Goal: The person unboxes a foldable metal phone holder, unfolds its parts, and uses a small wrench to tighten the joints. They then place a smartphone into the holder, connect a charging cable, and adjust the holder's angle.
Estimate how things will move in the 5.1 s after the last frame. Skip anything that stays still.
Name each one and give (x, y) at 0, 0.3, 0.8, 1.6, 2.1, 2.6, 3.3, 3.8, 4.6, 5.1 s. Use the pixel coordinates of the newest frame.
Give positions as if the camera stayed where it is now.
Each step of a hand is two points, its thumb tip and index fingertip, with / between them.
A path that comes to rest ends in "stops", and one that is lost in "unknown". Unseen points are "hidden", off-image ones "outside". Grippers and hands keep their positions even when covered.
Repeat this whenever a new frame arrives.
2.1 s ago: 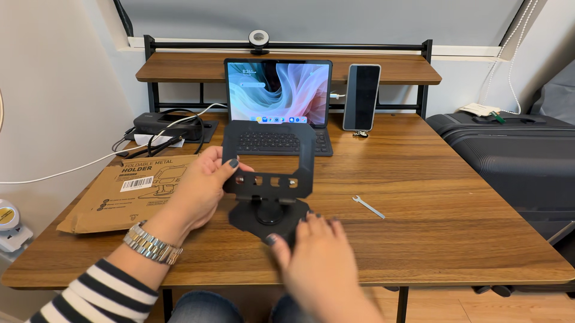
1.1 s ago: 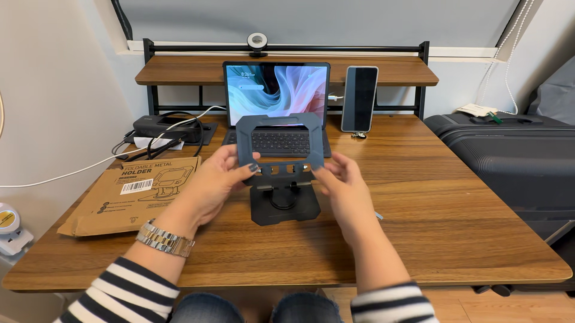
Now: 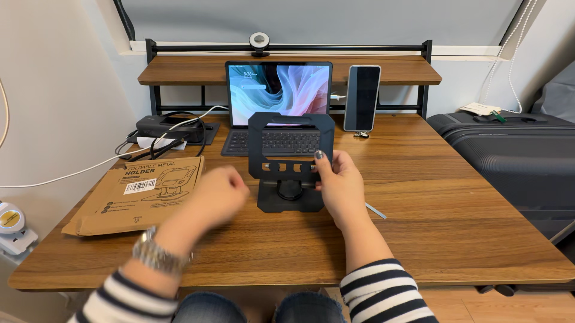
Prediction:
smartphone in a clear case: (362, 99) (362, 99) (362, 99) (362, 99) (362, 99) (362, 99) (358, 98) (359, 99) (307, 132) (278, 155)
left hand: (247, 188)/(245, 188) (314, 243)/(298, 205) (311, 257)/(296, 222) (309, 257)/(295, 219) (310, 259)/(296, 224) (310, 261)/(294, 223) (311, 266)/(293, 223) (311, 266)/(293, 223) (250, 201)/(250, 185) (242, 182)/(235, 120)
right hand: (317, 154)/(316, 156) (309, 153)/(307, 159) (310, 145)/(306, 148) (311, 146)/(311, 153) (336, 142)/(330, 150) (365, 125)/(384, 114) (339, 121)/(377, 109) (340, 123)/(373, 116) (336, 178)/(354, 120) (324, 184)/(308, 126)

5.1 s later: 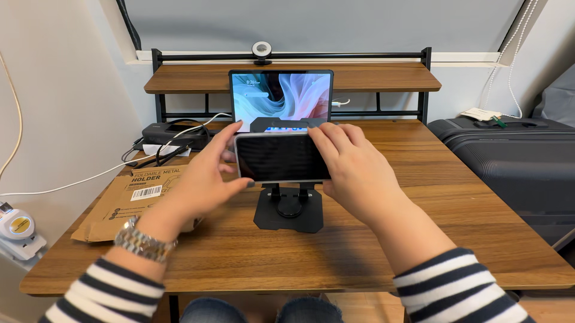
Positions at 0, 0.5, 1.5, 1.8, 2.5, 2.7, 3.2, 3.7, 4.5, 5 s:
left hand: (248, 184)/(241, 124) (240, 184)/(251, 133) (251, 195)/(272, 137) (254, 193)/(277, 138) (258, 193)/(282, 139) (256, 193)/(280, 140) (258, 191)/(279, 141) (231, 169)/(233, 159) (265, 193)/(279, 139) (262, 191)/(282, 139)
right hand: (328, 185)/(312, 129) (320, 191)/(307, 138) (326, 164)/(321, 146) (324, 163)/(320, 145) (326, 167)/(322, 146) (331, 163)/(325, 146) (334, 162)/(326, 143) (339, 155)/(331, 142) (335, 153)/(332, 139) (333, 152)/(329, 140)

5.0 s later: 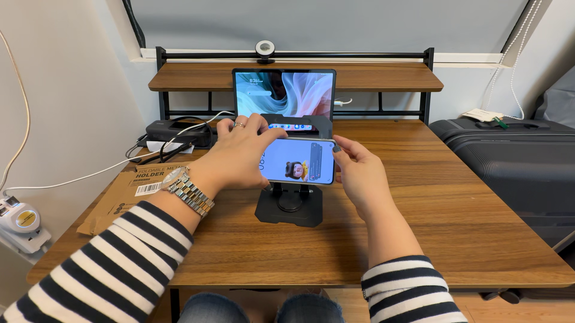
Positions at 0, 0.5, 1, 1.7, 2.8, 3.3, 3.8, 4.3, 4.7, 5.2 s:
black foldable metal phone holder: (290, 179) (290, 179) (290, 179) (290, 179) (290, 179) (290, 179) (292, 177) (284, 162) stops
smartphone in a clear case: (288, 161) (289, 160) (290, 159) (281, 129) (292, 131) (296, 135) (296, 136) (285, 122) stops
left hand: (264, 190)/(284, 137) (267, 189)/(283, 136) (263, 192)/(271, 134) (236, 102)/(242, 98) (271, 137)/(272, 121) (276, 148)/(276, 125) (272, 180)/(270, 157) (265, 163)/(261, 147) (266, 163)/(263, 144) (271, 182)/(255, 161)
right hand: (336, 151)/(331, 139) (336, 150)/(333, 137) (336, 150)/(334, 136) (314, 160)/(324, 158) (296, 149)/(307, 133) (303, 155)/(323, 139) (314, 187)/(333, 148) (301, 167)/(317, 134) (301, 170)/(319, 133) (301, 166)/(324, 138)

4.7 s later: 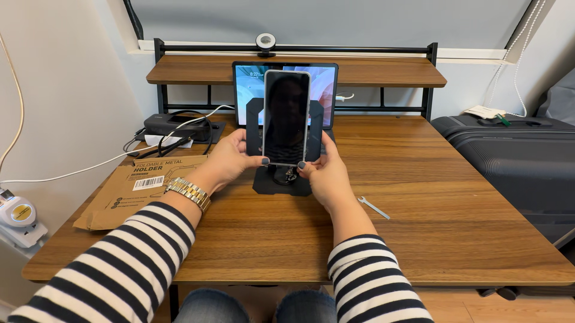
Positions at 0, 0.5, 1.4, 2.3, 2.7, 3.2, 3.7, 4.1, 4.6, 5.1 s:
smartphone in a clear case: (286, 118) (285, 117) (285, 121) (285, 122) (285, 122) (285, 123) (284, 124) (293, 119) (312, 87) (281, 121)
left hand: (265, 160)/(262, 141) (270, 179)/(254, 158) (262, 198)/(263, 189) (244, 144)/(246, 130) (248, 152)/(251, 137) (247, 155)/(251, 139) (247, 160)/(251, 139) (250, 157)/(248, 137) (250, 159)/(249, 137) (245, 156)/(245, 137)
right hand: (300, 167)/(319, 131) (300, 163)/(324, 136) (301, 164)/(319, 146) (310, 157)/(331, 138) (286, 161)/(312, 141) (258, 163)/(312, 137) (260, 157)/(310, 141) (266, 155)/(318, 139) (292, 134)/(344, 106) (310, 157)/(317, 107)

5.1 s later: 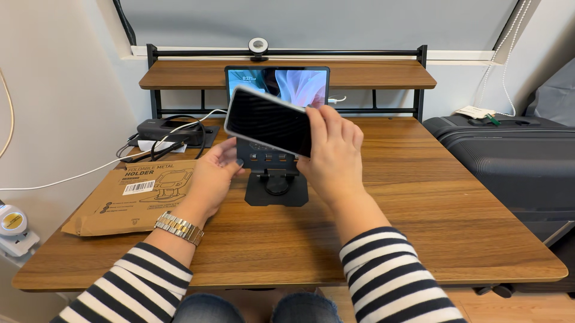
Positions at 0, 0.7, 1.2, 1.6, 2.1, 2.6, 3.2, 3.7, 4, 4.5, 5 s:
smartphone in a clear case: (274, 123) (271, 139) (273, 145) (273, 150) (274, 149) (274, 148) (272, 143) (274, 149) stops
left hand: (239, 158)/(239, 139) (225, 149)/(224, 134) (228, 150)/(228, 139) (230, 154)/(229, 146) (228, 154)/(229, 146) (225, 153)/(227, 145) (223, 150)/(227, 144) (230, 156)/(232, 149) (231, 157)/(233, 150) (230, 157)/(229, 146) (155, 140)/(150, 129)
right hand: (304, 158)/(309, 108) (311, 163)/(289, 115) (303, 168)/(319, 121) (300, 169)/(318, 128) (309, 160)/(320, 137) (320, 154)/(328, 138) (313, 150)/(314, 139) (313, 151)/(313, 141) (315, 151)/(313, 152) (312, 149)/(315, 146) (318, 154)/(329, 143)

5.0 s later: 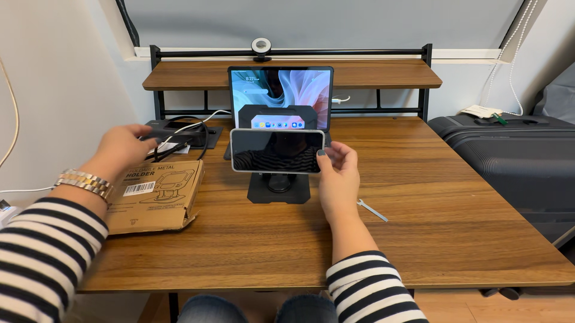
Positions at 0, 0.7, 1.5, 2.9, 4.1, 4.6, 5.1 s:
smartphone in a clear case: (278, 151) (276, 151) (276, 151) (277, 152) (276, 117) (279, 115) (280, 125)
black charging cable: (175, 141) (176, 128) (172, 155) (263, 246) stops
left hand: (158, 141)/(152, 131) (162, 105)/(164, 106) (157, 141)/(164, 141) (230, 161)/(228, 159) (249, 103)/(254, 99) (263, 96)/(267, 82) (264, 106)/(269, 93)
right hand: (320, 155)/(331, 144) (300, 162)/(305, 147) (195, 142)/(189, 141) (327, 149)/(331, 141) (302, 167)/(308, 158) (315, 171)/(315, 174) (317, 172)/(320, 175)

